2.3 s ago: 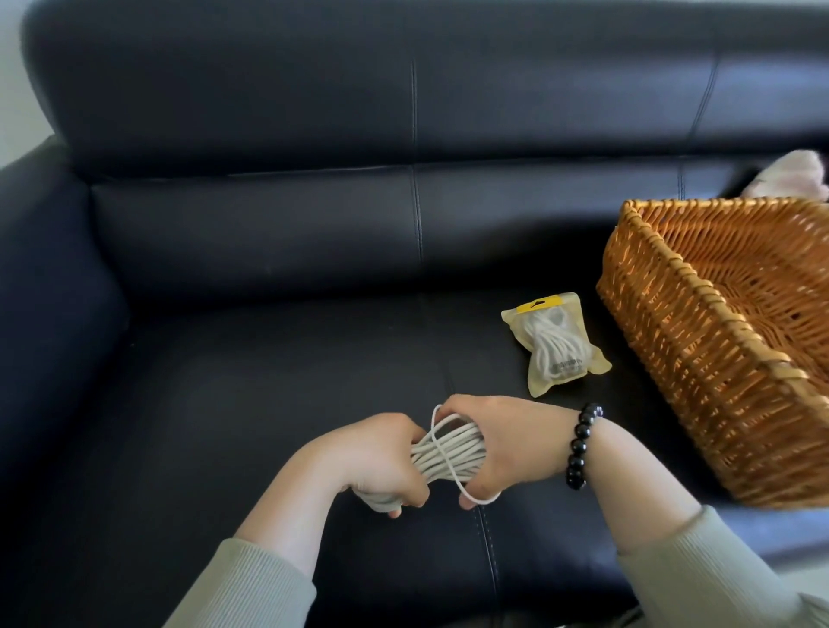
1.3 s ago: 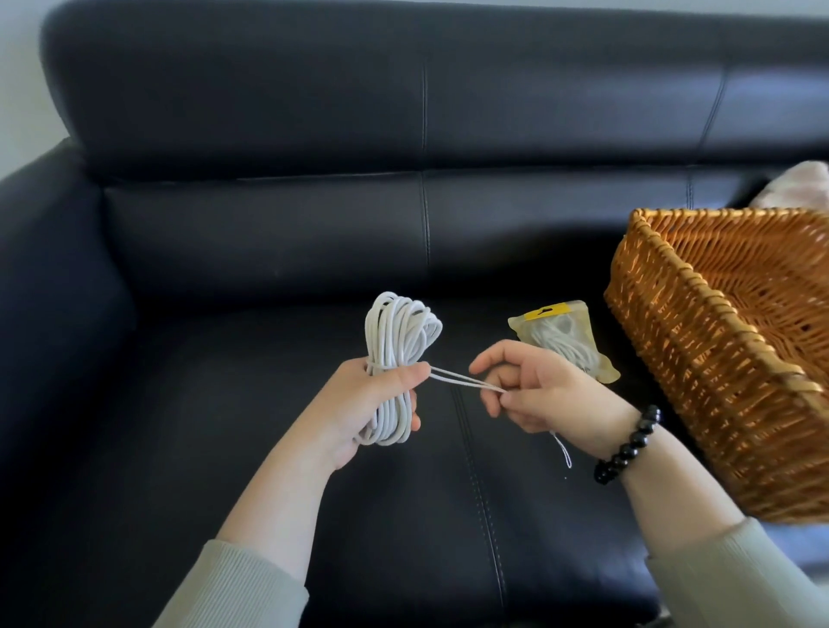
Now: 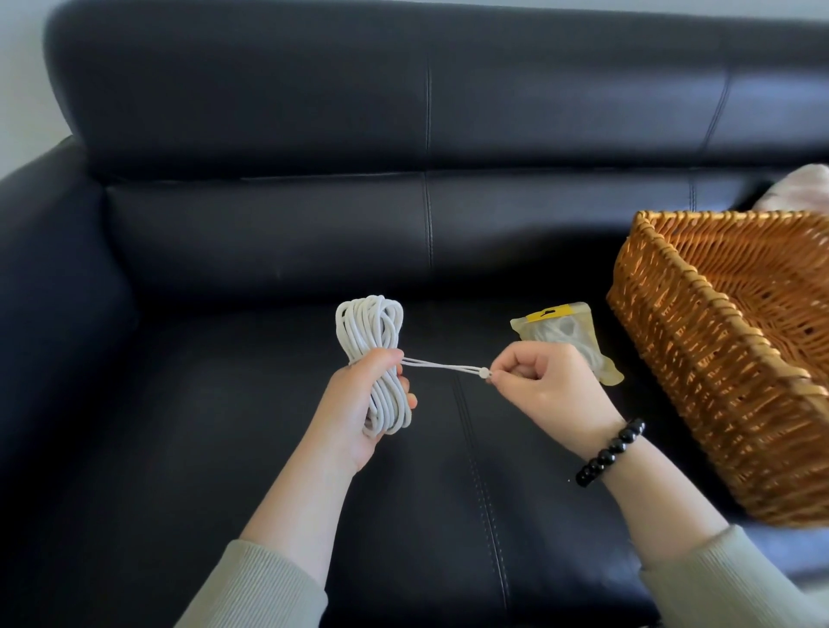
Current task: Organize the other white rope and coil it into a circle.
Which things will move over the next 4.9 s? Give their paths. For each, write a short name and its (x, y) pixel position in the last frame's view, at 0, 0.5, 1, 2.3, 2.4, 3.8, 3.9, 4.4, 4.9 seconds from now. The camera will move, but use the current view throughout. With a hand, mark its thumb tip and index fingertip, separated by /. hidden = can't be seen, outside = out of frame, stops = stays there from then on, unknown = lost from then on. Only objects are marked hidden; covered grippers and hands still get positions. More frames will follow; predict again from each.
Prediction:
coiled white rope with tie cord: (377, 360) (402, 366) (404, 363) (405, 363) (405, 363) (429, 373) (431, 376) (434, 387) (432, 385)
left hand: (403, 354)/(407, 368) (429, 372)/(430, 384) (441, 384)/(437, 374) (439, 377)/(446, 354) (439, 377)/(448, 351) (444, 349)/(458, 353) (449, 354)/(460, 357) (454, 357)/(469, 375) (449, 352)/(466, 374)
right hand: (490, 371)/(492, 387) (490, 392)/(477, 406) (493, 362)/(495, 368) (475, 375)/(486, 391) (471, 374)/(482, 391) (452, 379)/(458, 396) (460, 378)/(461, 390) (466, 374)/(470, 381) (468, 362)/(474, 376)

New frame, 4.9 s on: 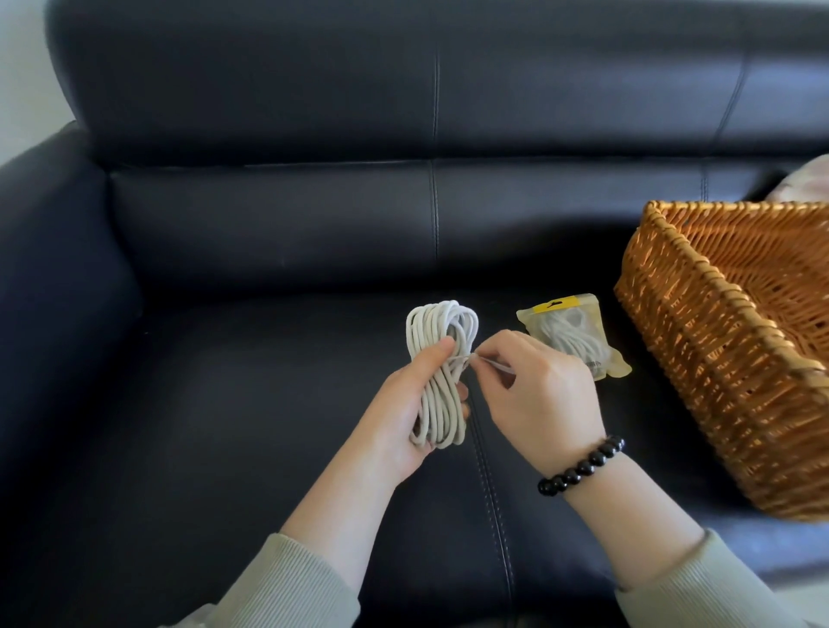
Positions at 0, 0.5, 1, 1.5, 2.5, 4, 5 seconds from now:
coiled white rope with tie cord: (439, 374) (441, 368) (443, 371) (442, 370) (443, 437) (469, 425) (455, 430)
left hand: (458, 341)/(474, 364) (455, 346)/(472, 362) (461, 350)/(479, 363) (461, 351)/(475, 363) (453, 403)/(423, 420) (447, 484)/(461, 461) (434, 438)/(423, 409)
right hand: (476, 351)/(482, 365) (485, 355)/(490, 363) (479, 356)/(481, 368) (479, 357)/(478, 362) (487, 417)/(488, 428) (495, 442)/(504, 449) (494, 440)/(490, 383)

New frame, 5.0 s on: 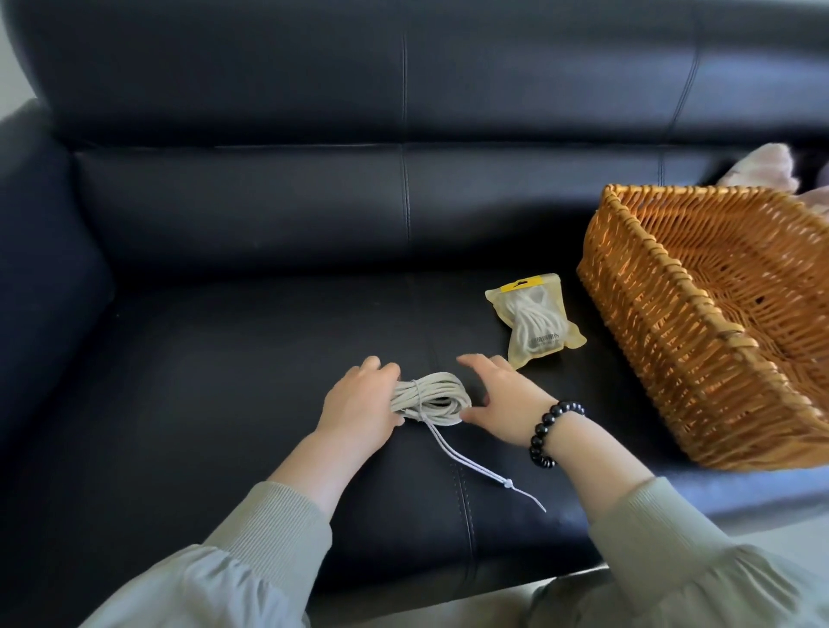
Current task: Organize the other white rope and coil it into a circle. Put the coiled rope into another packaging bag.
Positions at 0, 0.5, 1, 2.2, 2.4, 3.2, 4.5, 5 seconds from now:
coiled white rope with tie cord: (422, 399) (417, 379) stops
left hand: (402, 406)/(392, 380) (431, 384)/(432, 320) (502, 382)/(492, 332) (733, 577)/(729, 532) (751, 613)/(737, 571) (736, 611)/(718, 587) (681, 613)/(663, 573) (723, 564)/(710, 567)
right hand: (457, 405)/(455, 355) (464, 350)/(475, 312) (527, 371)/(536, 332) (765, 586)/(760, 539) outside/(789, 590) outside outside (749, 601)/(721, 585)

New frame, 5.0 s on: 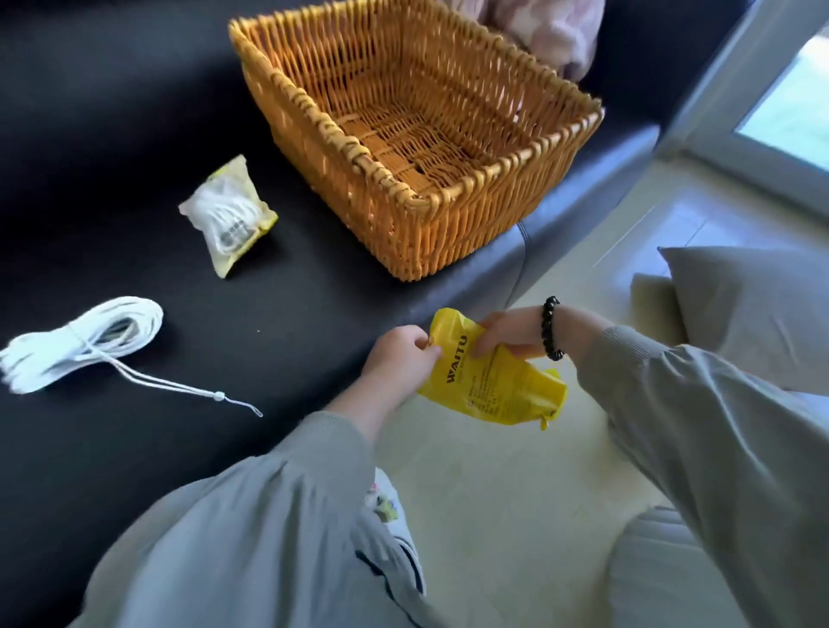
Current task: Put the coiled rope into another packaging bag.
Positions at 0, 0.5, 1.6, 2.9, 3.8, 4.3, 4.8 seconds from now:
yellow translucent packaging bag: (490, 375) (283, 340) outside outside outside outside outside
left hand: (440, 347)/(434, 354) (207, 281)/(217, 291) outside outside outside outside outside
right hand: (472, 360)/(461, 360) (279, 312)/(289, 306) outside (7, 294)/outside outside outside (3, 284)/(16, 305)

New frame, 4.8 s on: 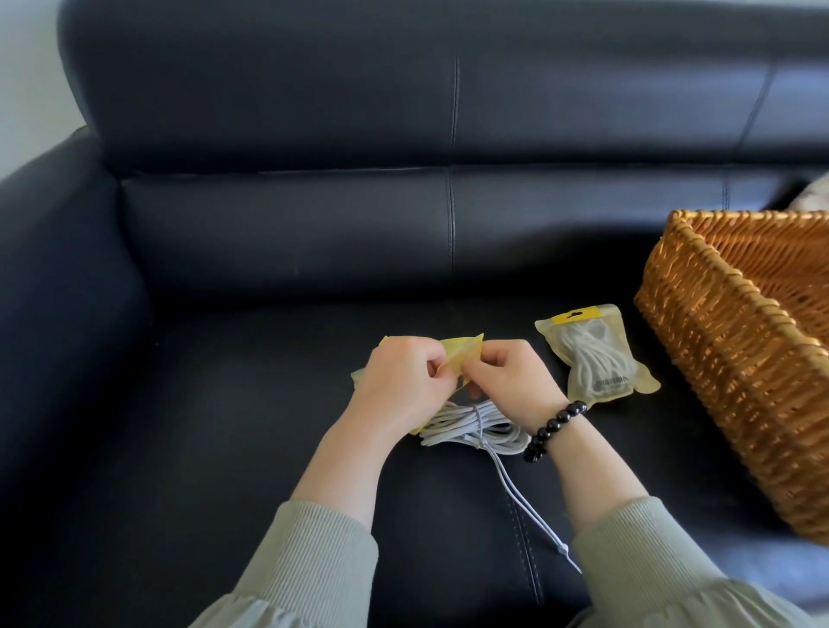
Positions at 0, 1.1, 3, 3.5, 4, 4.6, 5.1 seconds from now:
yellow translucent packaging bag: (447, 355) (451, 355) (496, 360) (487, 383) (479, 404) (470, 404) (472, 408)
left hand: (443, 367)/(428, 388) (429, 339)/(423, 357) (413, 334)/(432, 358) (343, 340)/(326, 365) (475, 461)/(459, 328) (494, 483)/(474, 332) (518, 487)/(480, 336)
right hand: (467, 366)/(468, 386) (490, 348)/(468, 361) (540, 385)/(569, 335) unknown

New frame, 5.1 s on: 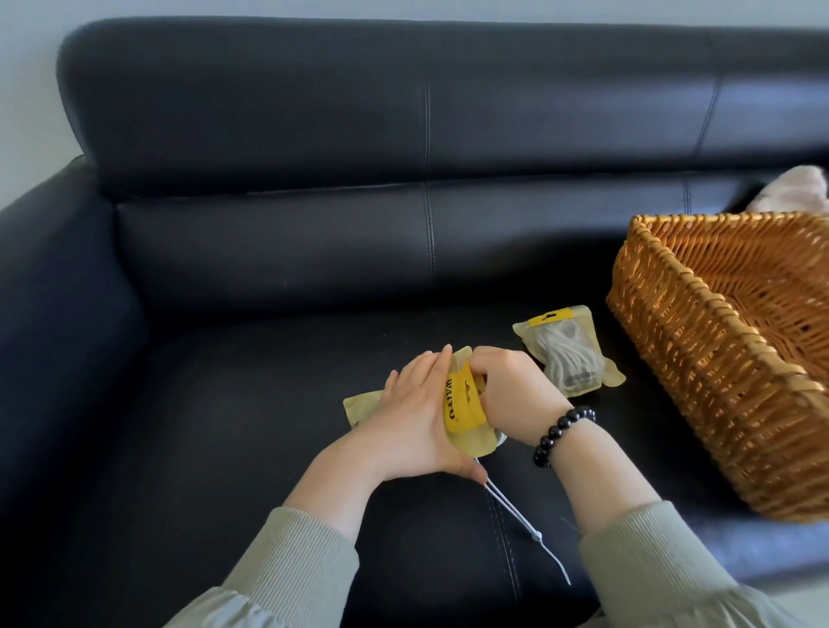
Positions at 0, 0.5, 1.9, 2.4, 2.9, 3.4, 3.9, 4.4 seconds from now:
coiled white rope with tie cord: (500, 438) (500, 438) (488, 369) (467, 378) (464, 382) (464, 375) (465, 367) hidden
yellow translucent packaging bag: (447, 404) (432, 391) (392, 390) (411, 398) (395, 404) (433, 377) (449, 371) (458, 377)
left hand: (489, 474)/(453, 337) (478, 434)/(453, 345) (446, 423)/(412, 333) (460, 421)/(431, 342) (459, 414)/(426, 340) (485, 398)/(435, 318) (496, 396)/(433, 305) (511, 412)/(444, 306)
right hand: (477, 385)/(474, 394) (458, 376)/(450, 373) (499, 384)/(482, 341) (464, 390)/(455, 339) (479, 363)/(488, 354) (473, 350)/(447, 353) (513, 325)/(502, 332) (461, 351)/(463, 358)

